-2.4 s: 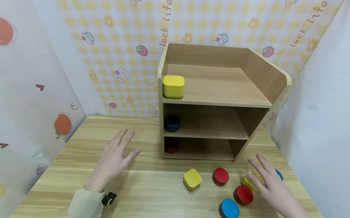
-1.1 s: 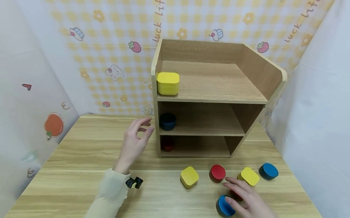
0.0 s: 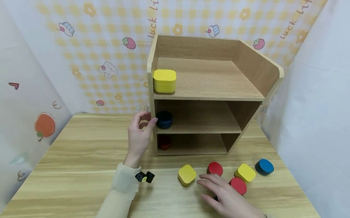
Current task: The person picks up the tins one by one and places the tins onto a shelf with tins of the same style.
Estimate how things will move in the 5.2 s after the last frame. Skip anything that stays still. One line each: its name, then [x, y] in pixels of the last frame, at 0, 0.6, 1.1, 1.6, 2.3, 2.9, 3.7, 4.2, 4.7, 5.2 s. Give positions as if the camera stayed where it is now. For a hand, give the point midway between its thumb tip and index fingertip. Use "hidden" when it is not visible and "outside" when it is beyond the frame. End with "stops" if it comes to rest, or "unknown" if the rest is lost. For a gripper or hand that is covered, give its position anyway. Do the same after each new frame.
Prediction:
yellow square tin: [186, 175] [186, 175] [186, 175] [186, 178] [191, 167] [194, 157] [208, 91] [209, 83] [211, 80] [212, 82]
right hand: [197, 191] [193, 177] [187, 172] [184, 180] [189, 167] [192, 158] [206, 91] [206, 80] [208, 76] [209, 77]

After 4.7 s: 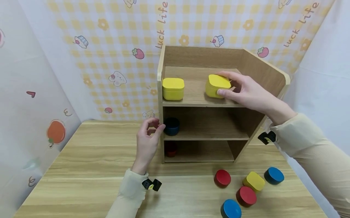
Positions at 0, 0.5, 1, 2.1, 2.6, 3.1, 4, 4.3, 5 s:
right hand: [214, 82] [215, 84] [216, 85] [227, 81] [247, 94] [268, 113] [266, 140] [265, 146] [261, 163]

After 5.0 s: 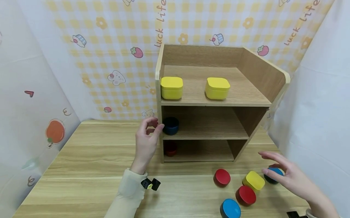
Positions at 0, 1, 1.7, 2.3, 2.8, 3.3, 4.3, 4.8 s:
yellow square tin: [254, 182] [254, 182] [254, 181] [254, 181] [258, 177] [260, 166] [261, 119] [256, 97]
right hand: [261, 163] [255, 181] [251, 183] [252, 183] [254, 178] [256, 168] [258, 120] [255, 97]

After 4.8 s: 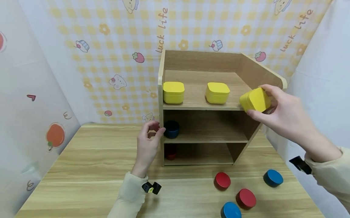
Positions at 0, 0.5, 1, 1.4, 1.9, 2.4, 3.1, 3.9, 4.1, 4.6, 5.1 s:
yellow square tin: [255, 101] [257, 93] [255, 92] [255, 91] [255, 93] stops
right hand: [254, 101] [254, 94] [252, 93] [252, 92] [253, 96] [254, 96] [255, 93] [267, 124] [274, 127] [292, 143] [293, 160]

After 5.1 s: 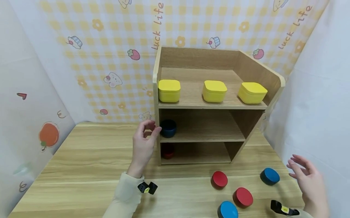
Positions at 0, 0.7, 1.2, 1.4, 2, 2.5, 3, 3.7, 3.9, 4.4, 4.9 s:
round blue tin: [270, 176] [270, 176] [270, 177] [269, 176] [272, 173] [269, 162] [262, 154] [245, 151] [235, 150] [216, 147] [207, 131]
right hand: [290, 159] [280, 171] [271, 177] [270, 177] [271, 173] [268, 162] [261, 154] [243, 150] [233, 149] [213, 146] [204, 133]

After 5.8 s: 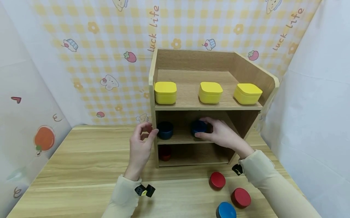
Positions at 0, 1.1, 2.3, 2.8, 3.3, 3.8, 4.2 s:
right hand: [196, 128] [199, 127] [223, 158] [221, 186] [223, 204] [226, 214] [225, 216]

